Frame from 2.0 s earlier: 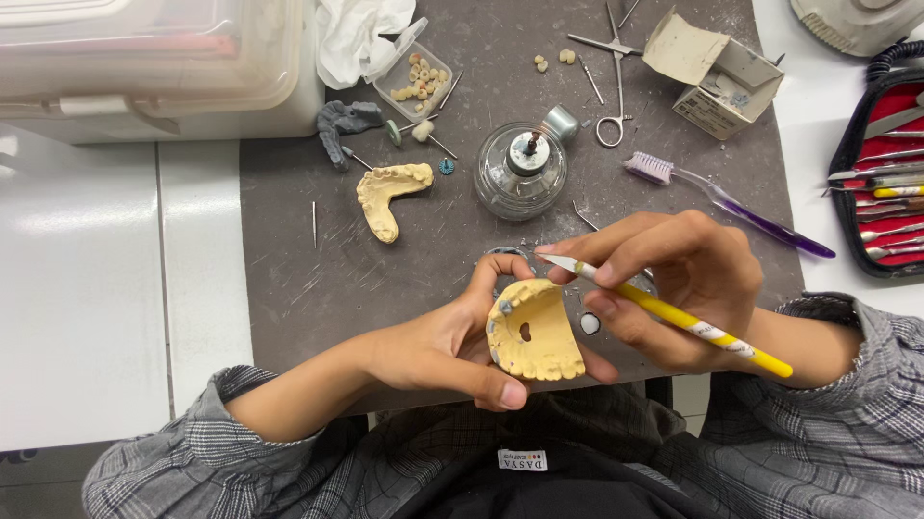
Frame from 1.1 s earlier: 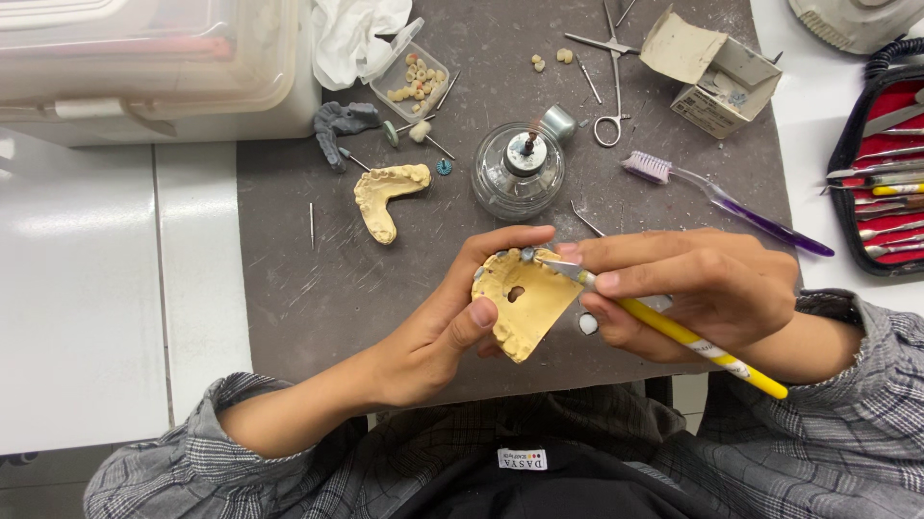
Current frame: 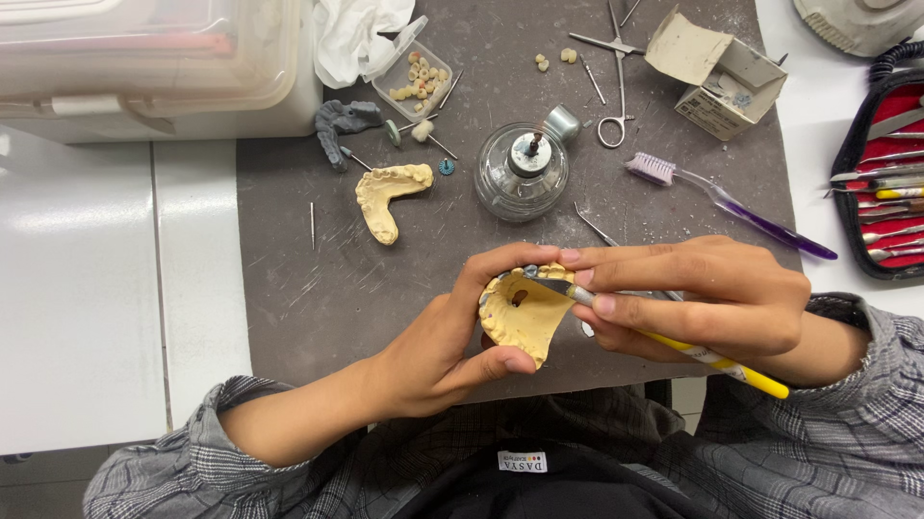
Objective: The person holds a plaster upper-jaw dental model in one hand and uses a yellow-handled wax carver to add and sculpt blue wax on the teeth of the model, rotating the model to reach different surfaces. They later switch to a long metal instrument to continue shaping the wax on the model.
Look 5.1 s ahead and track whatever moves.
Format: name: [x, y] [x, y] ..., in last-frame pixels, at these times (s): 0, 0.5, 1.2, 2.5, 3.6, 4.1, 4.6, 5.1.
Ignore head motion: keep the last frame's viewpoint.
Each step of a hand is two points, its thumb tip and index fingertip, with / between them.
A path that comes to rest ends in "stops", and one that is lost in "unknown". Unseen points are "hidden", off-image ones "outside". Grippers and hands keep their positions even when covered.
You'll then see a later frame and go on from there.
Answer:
yellow-handled wax carver: [657, 334] [659, 336] [666, 337] [703, 318] [701, 309] [700, 311] stops
left hand: [533, 365]/[533, 248] [537, 362]/[527, 251] [537, 368]/[534, 260] [527, 365]/[540, 273] [528, 359]/[542, 271] [526, 356]/[538, 270] [526, 356]/[539, 270] [523, 348]/[538, 266]
right hand: [583, 318]/[599, 298] [585, 313]/[599, 293] [592, 319]/[604, 296] [609, 309]/[627, 294] [606, 304]/[631, 290] [608, 305]/[630, 288] [604, 303]/[625, 287] [598, 301]/[619, 288]

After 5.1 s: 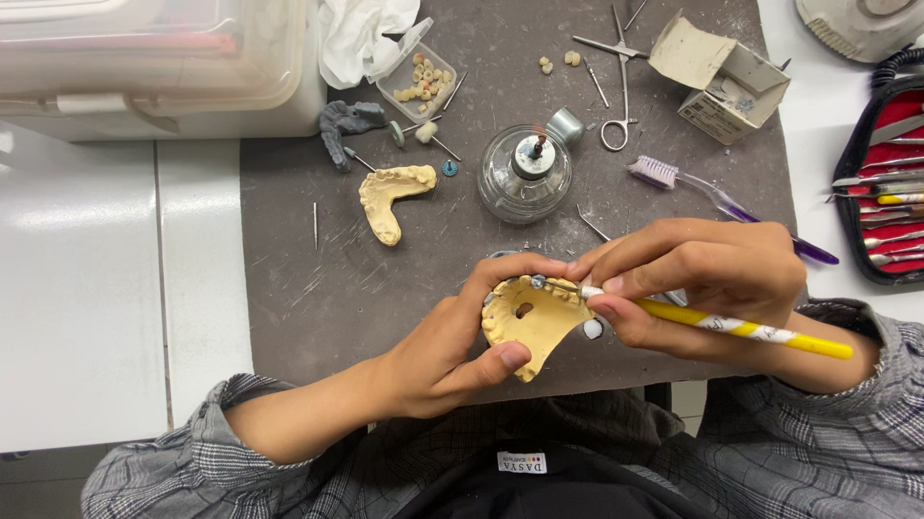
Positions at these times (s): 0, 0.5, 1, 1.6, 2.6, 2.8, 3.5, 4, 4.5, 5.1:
yellow plaster upper-jaw dental model: [531, 321] [525, 322] [526, 322] [530, 317] [519, 272] [518, 273] [513, 272] stops
yellow-handled wax carver: [697, 319] [673, 349] [669, 352] [686, 341] [634, 368] [623, 367] [619, 376] [619, 384] [611, 382] [629, 373]
left hand: [523, 350]/[539, 267] [525, 368]/[531, 268] [526, 372]/[530, 267] [537, 373]/[540, 259] [495, 325]/[487, 223] [492, 320]/[487, 223] [492, 326]/[473, 239] [494, 326]/[472, 248] [494, 331]/[465, 249] [495, 333]/[470, 255]
right hand: [598, 303]/[619, 290] [581, 328]/[599, 307] [579, 325]/[600, 315] [584, 311]/[608, 291] [576, 357]/[601, 340] [568, 355]/[594, 342] [570, 362]/[599, 354] [563, 374]/[587, 355] [558, 368]/[601, 360] [574, 359]/[590, 346]

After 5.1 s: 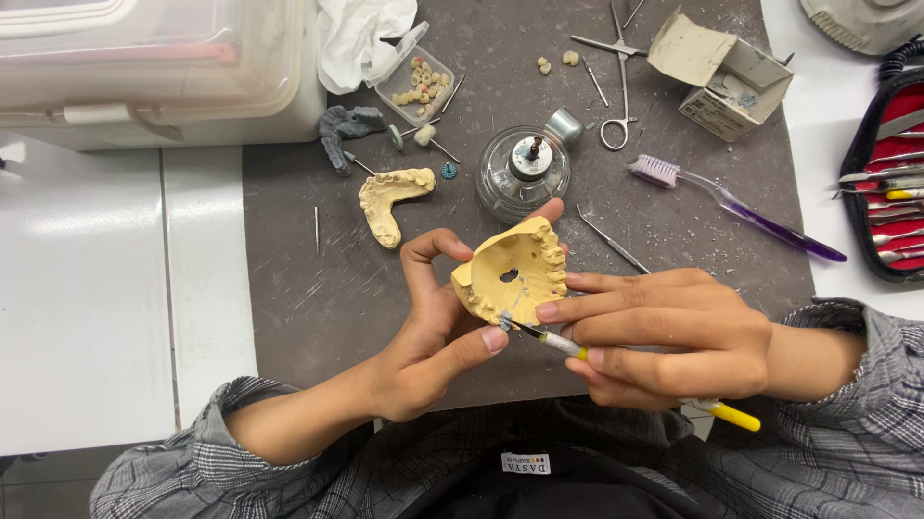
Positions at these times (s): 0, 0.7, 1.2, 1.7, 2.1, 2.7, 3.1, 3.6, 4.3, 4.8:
yellow plaster upper-jaw dental model: [513, 272] [516, 277] [515, 273] [514, 272] [513, 270] [511, 268] [509, 269] [507, 266] [511, 316] [506, 341]
yellow-handled wax carver: [634, 373] [635, 359] [641, 346] [639, 360] [636, 368] [633, 368] [634, 373] [650, 360] [660, 341] [660, 359]
left hand: [498, 334]/[473, 256] [504, 331]/[482, 250] [500, 324]/[482, 247] [501, 325]/[480, 246] [502, 324]/[480, 248] [500, 327]/[473, 258] [501, 324]/[474, 254] [493, 319]/[481, 236] [465, 252]/[573, 245] [474, 256]/[557, 315]
right hand: [578, 359]/[593, 346] [570, 352]/[606, 346] [582, 347]/[607, 331] [581, 354]/[603, 348] [572, 350]/[596, 346] [572, 354]/[590, 344] [574, 358]/[590, 346] [585, 343]/[609, 333] [603, 335]/[618, 294] [575, 347]/[575, 335]

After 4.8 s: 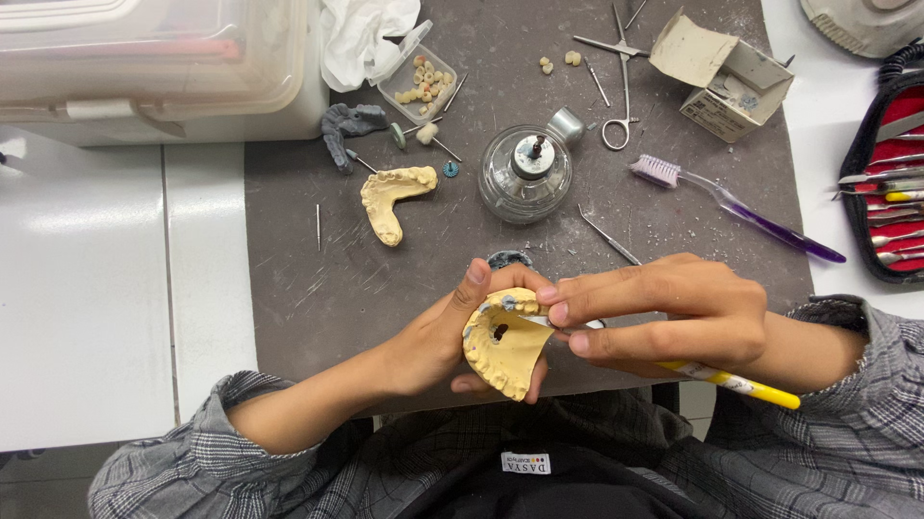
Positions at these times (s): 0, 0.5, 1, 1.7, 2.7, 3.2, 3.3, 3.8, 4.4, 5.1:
yellow-handled wax carver: [658, 359] [658, 353] [652, 363] [651, 367] [647, 372] [676, 332] [676, 332] [676, 330] [678, 335] [678, 338]
left hand: [474, 255]/[556, 315] [471, 261]/[556, 314] [474, 262]/[551, 316] [476, 261]/[553, 316] [475, 262]/[554, 318] [481, 261]/[557, 330] stops
right hand: [574, 347]/[574, 335] [569, 341]/[574, 331] [563, 344]/[566, 334] [560, 347]/[560, 332] [560, 351]/[557, 337] [575, 337]/[579, 315] [578, 340]/[580, 319] stops

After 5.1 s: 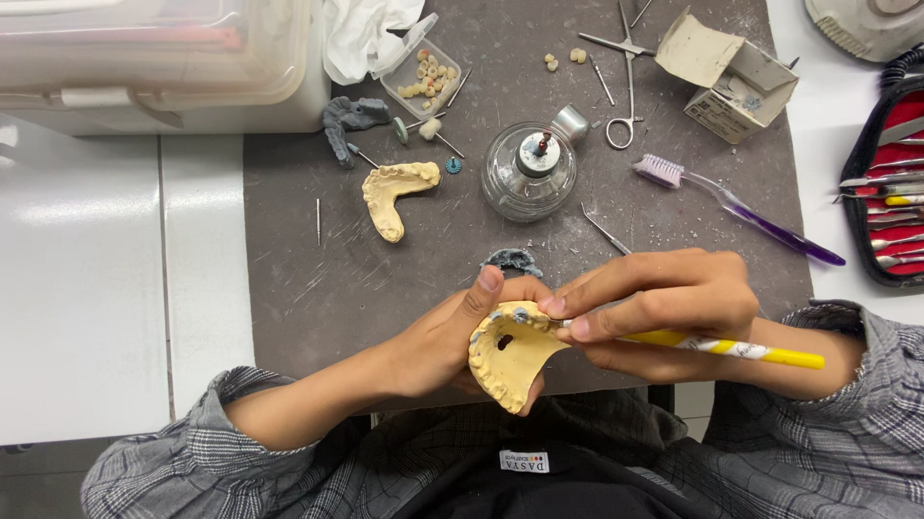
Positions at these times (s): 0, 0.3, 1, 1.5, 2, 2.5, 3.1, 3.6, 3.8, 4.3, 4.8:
yellow plaster upper-jaw dental model: [514, 352] [512, 352] [510, 350] [514, 337] [511, 325] [507, 329] [501, 337] [504, 337] [502, 335] [496, 334] [495, 328]
yellow-handled wax carver: [677, 339] [678, 339] [678, 330] [695, 302] [685, 338] [697, 336] [675, 359] [671, 365] [669, 365] [683, 359] [684, 358]
left hand: [481, 266]/[559, 332] [479, 267]/[558, 332] [480, 248]/[558, 330] [509, 294]/[547, 313] [470, 263]/[545, 351] [504, 298]/[519, 301] [496, 307]/[509, 298] [514, 319]/[507, 298] [507, 307]/[507, 301] [477, 287]/[511, 307] [468, 254]/[513, 310]
right hand: [577, 341]/[579, 324] [579, 344]/[581, 324] [573, 340]/[584, 317] [584, 305]/[608, 290] [574, 311]/[596, 285] [584, 334]/[595, 318] [570, 339]/[584, 333] [567, 336]/[597, 340] [568, 332]/[600, 336] [578, 345]/[591, 335] [576, 329]/[591, 325]

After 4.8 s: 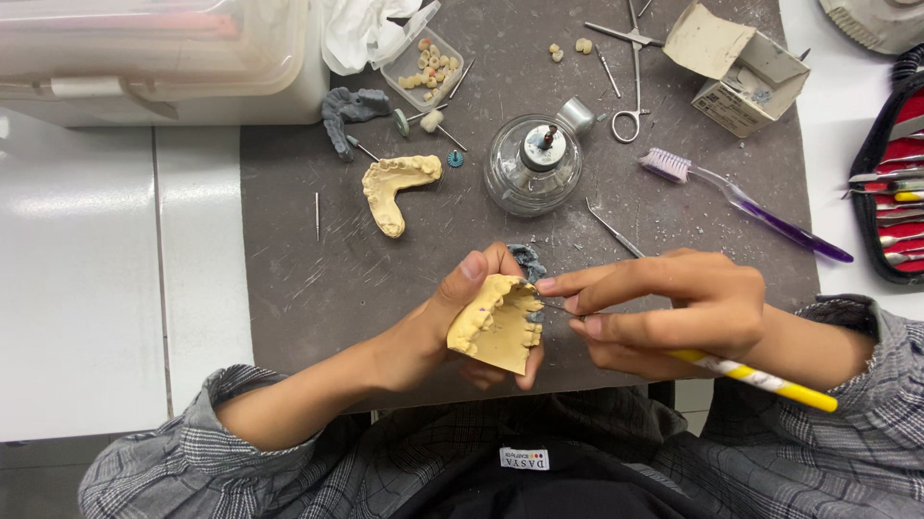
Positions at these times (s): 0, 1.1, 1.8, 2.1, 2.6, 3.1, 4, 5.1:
yellow-handled wax carver: [686, 355] [669, 349] [670, 357] [665, 360] [662, 364] [678, 344] [684, 352] [697, 348]
left hand: [469, 249]/[514, 306] [510, 300]/[508, 298] [509, 309]/[505, 291] [519, 313]/[503, 286] [521, 308]/[504, 290] [481, 272]/[507, 298] [495, 298]/[514, 289] [497, 330]/[533, 287]
right hand: [577, 325]/[592, 322] [568, 340]/[565, 333] [560, 330]/[565, 326] [556, 325]/[566, 322] [563, 338]/[570, 331] [571, 343]/[573, 328] [574, 336]/[579, 327] [584, 334]/[596, 322]

